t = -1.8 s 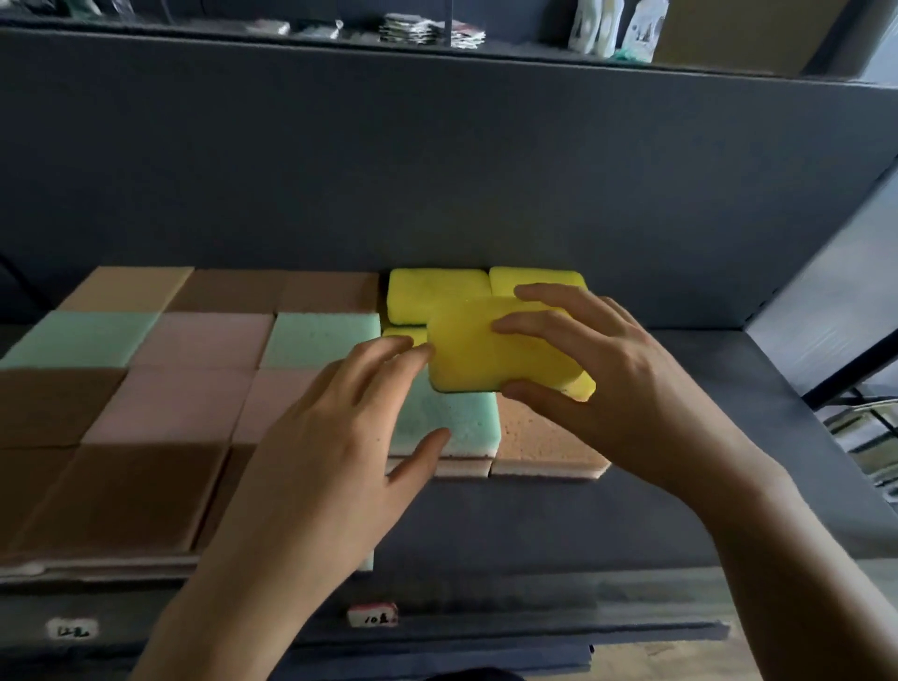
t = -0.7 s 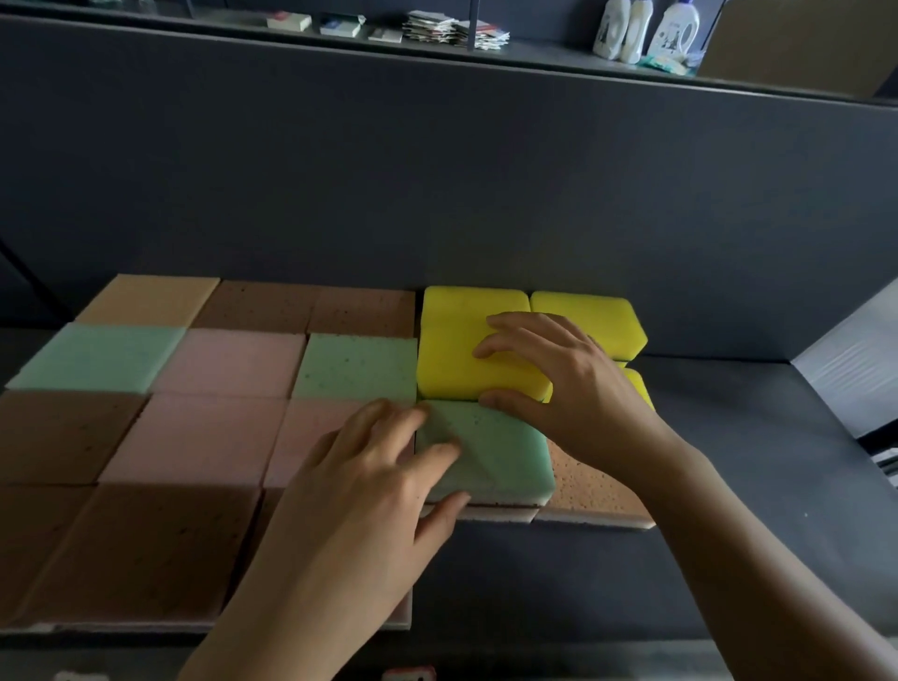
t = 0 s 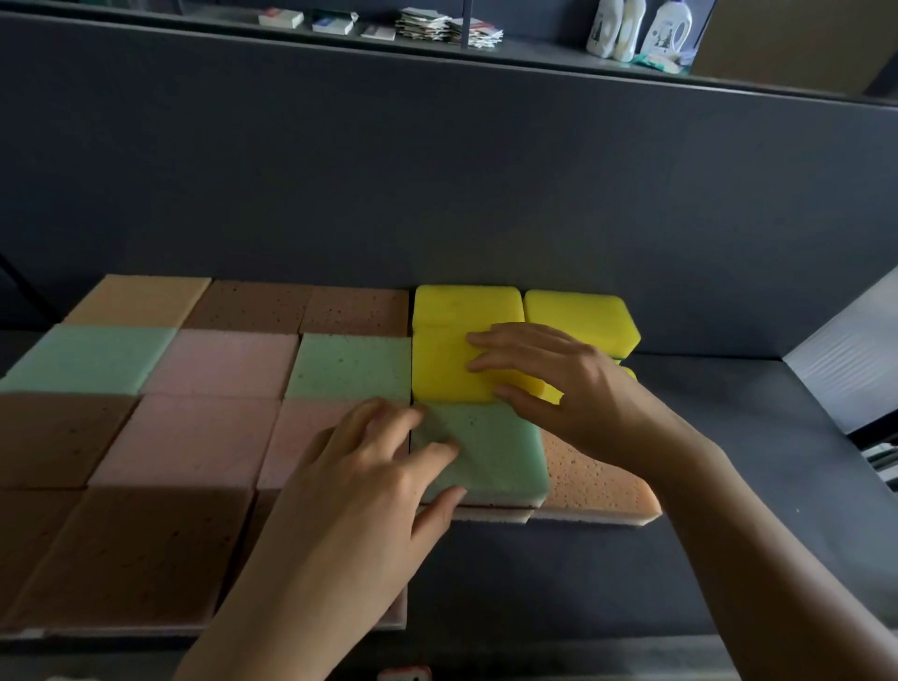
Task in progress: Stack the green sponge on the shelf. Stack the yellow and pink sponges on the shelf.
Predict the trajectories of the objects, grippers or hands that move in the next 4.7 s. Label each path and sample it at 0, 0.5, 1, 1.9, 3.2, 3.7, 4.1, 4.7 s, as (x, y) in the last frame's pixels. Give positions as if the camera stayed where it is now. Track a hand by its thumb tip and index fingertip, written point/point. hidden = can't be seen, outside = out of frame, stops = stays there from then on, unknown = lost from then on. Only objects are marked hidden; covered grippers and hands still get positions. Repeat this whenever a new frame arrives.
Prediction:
left hand: (446, 505)/(438, 460) (440, 508)/(431, 441) (284, 654)/(270, 585) unknown
right hand: (496, 385)/(472, 361) (496, 384)/(478, 347) (361, 547)/(332, 519) unknown

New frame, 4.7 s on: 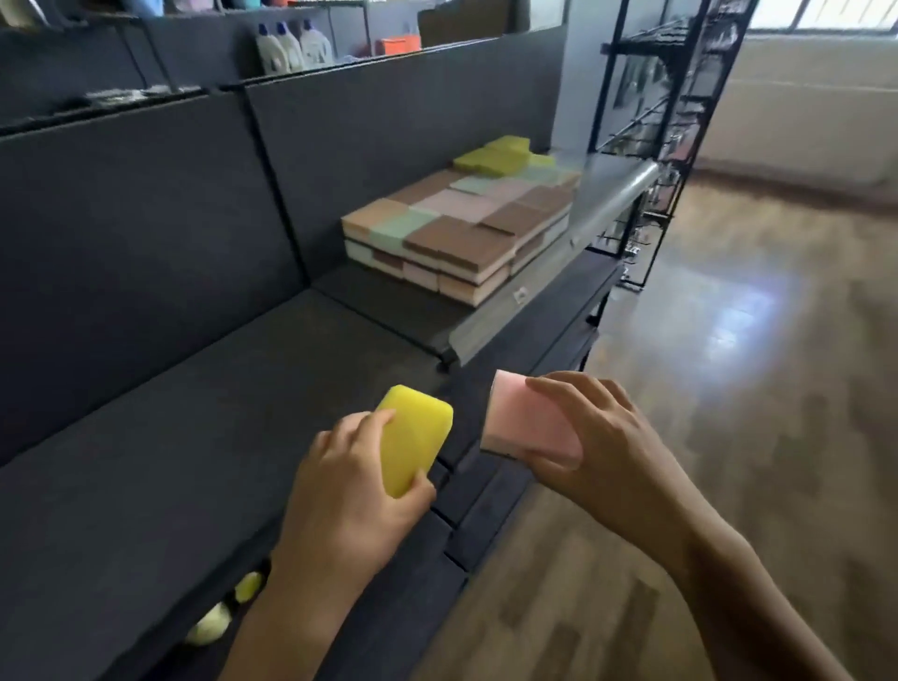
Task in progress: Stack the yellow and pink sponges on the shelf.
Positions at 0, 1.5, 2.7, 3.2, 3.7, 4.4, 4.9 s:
yellow sponge: (411, 438) (616, 173) (543, 147) (535, 150) (538, 152) (545, 150) (562, 142)
pink sponge: (530, 420) (653, 172) (562, 152) (569, 155) (560, 163) stops
left hand: (426, 466)/(393, 399) (630, 187)/(604, 173) (563, 152)/(526, 144) (567, 169)/(547, 154) (561, 167)/(546, 154) (563, 160)/(537, 146) (584, 147)/(551, 139)
right hand: (514, 462)/(528, 379) (654, 181)/(649, 155) (573, 158)/(554, 142) (581, 160)/(561, 146) (570, 169)/(550, 157) (568, 153)/(545, 145) (572, 151)/(553, 135)

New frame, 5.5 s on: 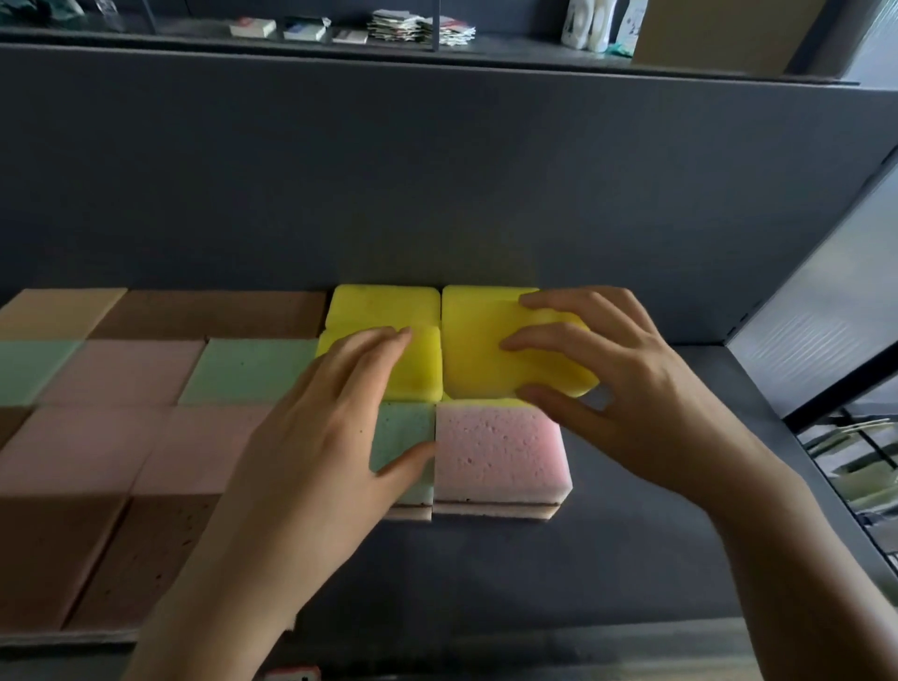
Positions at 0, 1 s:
left hand: (437, 452)/(406, 335) (422, 446)/(409, 389)
right hand: (520, 391)/(508, 347) (497, 396)/(486, 361)

